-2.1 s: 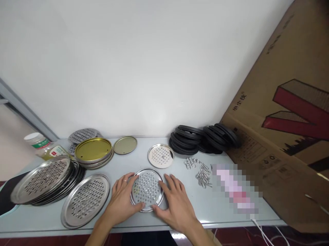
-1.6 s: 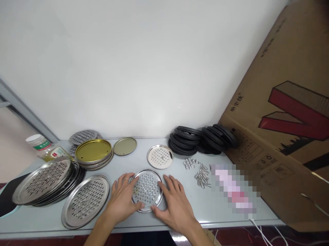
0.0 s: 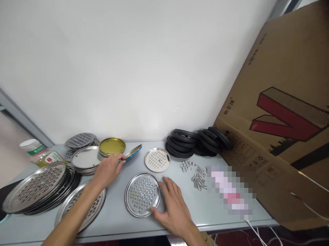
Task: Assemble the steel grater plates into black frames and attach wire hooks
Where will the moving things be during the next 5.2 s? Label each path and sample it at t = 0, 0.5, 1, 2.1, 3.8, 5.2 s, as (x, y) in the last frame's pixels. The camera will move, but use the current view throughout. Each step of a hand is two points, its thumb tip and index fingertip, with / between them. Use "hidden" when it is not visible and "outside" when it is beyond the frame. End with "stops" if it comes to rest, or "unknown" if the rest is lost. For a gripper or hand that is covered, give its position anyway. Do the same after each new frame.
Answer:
blue patterned lid with pale gold inside: (131, 154) (144, 180) (143, 194) (142, 199) (143, 198) (151, 221)
left hand: (125, 160)/(126, 160) (126, 182)/(129, 183) (129, 196)/(127, 192) (132, 224)/(130, 185) (133, 195)/(131, 187) (141, 223)/(135, 181)
right hand: (154, 209)/(158, 184) (168, 187)/(164, 176) (157, 193)/(156, 181) (146, 224)/(151, 182) (148, 209)/(154, 178) (158, 191)/(162, 175)

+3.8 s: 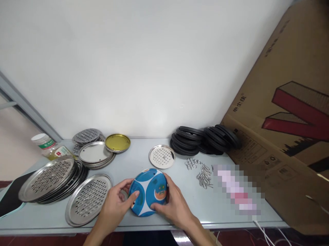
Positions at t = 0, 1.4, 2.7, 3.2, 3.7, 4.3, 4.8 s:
blue patterned lid with pale gold inside: (149, 193) (157, 216) (155, 200) hidden hidden hidden hidden
left hand: (138, 190)/(137, 182) (147, 217)/(140, 177) (143, 214)/(152, 212) (136, 195)/(137, 187) (136, 193)/(137, 187) stops
right hand: (154, 204)/(159, 174) (163, 187)/(167, 172) (167, 190)/(164, 179) (169, 189)/(165, 178) (170, 192)/(163, 177) (174, 195)/(164, 177) (173, 195)/(164, 177)

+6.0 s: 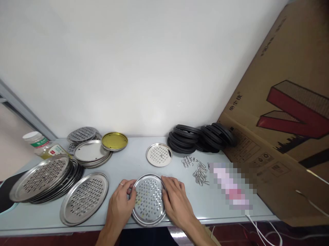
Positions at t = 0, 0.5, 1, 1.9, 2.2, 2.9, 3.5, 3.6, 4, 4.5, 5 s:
small steel grater plate with smooth back: (149, 199) (148, 199) (148, 199) (148, 201) (145, 195) (136, 180) (140, 183) (141, 184) (142, 199) stops
blue patterned lid with pale gold inside: hidden hidden hidden hidden (148, 219) (169, 197) (177, 180) (178, 180) (172, 179) (155, 194) (151, 197)
left hand: (133, 187)/(136, 182) (134, 185)/(137, 182) (134, 185)/(137, 183) (135, 184)/(138, 181) (131, 180)/(132, 176) (122, 175)/(121, 172) (126, 186)/(123, 175) (126, 187)/(125, 177) (136, 190)/(135, 180) (140, 197)/(144, 190) (125, 193)/(138, 194)
right hand: (167, 191)/(160, 177) (169, 191)/(160, 177) (168, 192)/(160, 178) (167, 189)/(161, 184) (169, 187)/(160, 186) (184, 183)/(179, 179) (192, 179)/(191, 172) (192, 179)/(191, 171) (187, 178)/(187, 170) (173, 186)/(170, 181) (170, 190)/(166, 187)

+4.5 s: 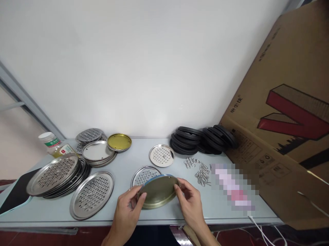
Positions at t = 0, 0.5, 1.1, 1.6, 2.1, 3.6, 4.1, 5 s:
small steel grater plate with smooth back: (146, 179) (146, 179) (146, 179) (146, 179) (146, 179) (147, 192) (147, 193) hidden
blue patterned lid with pale gold inside: (158, 191) (154, 194) (148, 177) (148, 179) (148, 182) (147, 186) stops
left hand: (145, 194)/(148, 188) (131, 190)/(142, 191) (132, 182)/(134, 173) (134, 191)/(134, 174) (136, 198)/(136, 177) (140, 204)/(136, 178) (140, 205)/(135, 177) (139, 187)/(133, 185)
right hand: (176, 185)/(172, 180) (172, 189)/(169, 186) (166, 181)/(161, 170) (160, 191)/(159, 174) (162, 196)/(157, 180) (160, 207)/(157, 189) (160, 207)/(158, 185) (160, 191)/(163, 181)

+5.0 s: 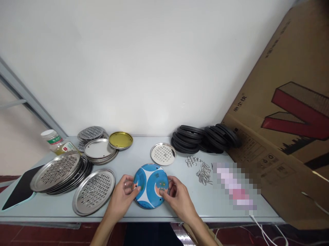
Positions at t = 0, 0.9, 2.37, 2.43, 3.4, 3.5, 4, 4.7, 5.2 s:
small steel grater plate with smooth back: hidden (176, 195) (170, 183) (174, 195) (176, 195) (176, 196) (176, 202) (170, 189) (175, 196)
blue patterned lid with pale gold inside: (151, 186) (178, 224) (172, 198) (169, 177) (175, 170) (176, 170) (174, 173) (180, 215) (183, 221)
left hand: (140, 185)/(135, 182) (156, 209)/(163, 195) (151, 193)/(153, 197) (154, 202)/(161, 211) (161, 207)/(162, 211) (162, 208)/(163, 212) (155, 212)/(162, 217) (152, 181)/(151, 179) (158, 180)/(155, 179)
right hand: (161, 189)/(164, 179) (186, 189)/(185, 189) (182, 188)/(177, 196) (183, 189)/(176, 197) (191, 183)/(177, 179) (191, 183)/(177, 179) (192, 182)/(177, 180) (191, 182)/(176, 179) (193, 184)/(177, 181)

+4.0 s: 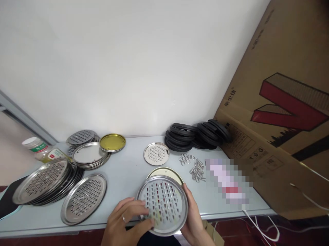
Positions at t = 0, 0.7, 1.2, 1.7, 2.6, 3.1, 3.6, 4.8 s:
small steel grater plate with smooth back: (162, 206) (156, 192) (163, 199) (165, 199) (179, 187) (178, 187) (178, 187) (162, 202)
blue patterned lid with pale gold inside: (164, 174) (171, 217) (174, 222) hidden hidden hidden hidden hidden
round black plastic frame: (184, 127) (184, 127) (184, 127) (184, 127) (184, 127) (184, 127) (181, 120) (146, 204)
left hand: (144, 216)/(151, 221) (140, 184)/(141, 182) (148, 183)/(147, 181) (150, 182)/(148, 179) (162, 151)/(161, 148) (193, 131)/(192, 125) (173, 126)/(179, 120) (127, 186)/(131, 176)
right hand: (182, 182)/(168, 181) (181, 182)/(168, 179) (184, 184)/(169, 182) (177, 194)/(169, 186) (192, 184)/(191, 180) (192, 185)/(190, 179) (191, 185)/(190, 180) (168, 209)/(170, 187)

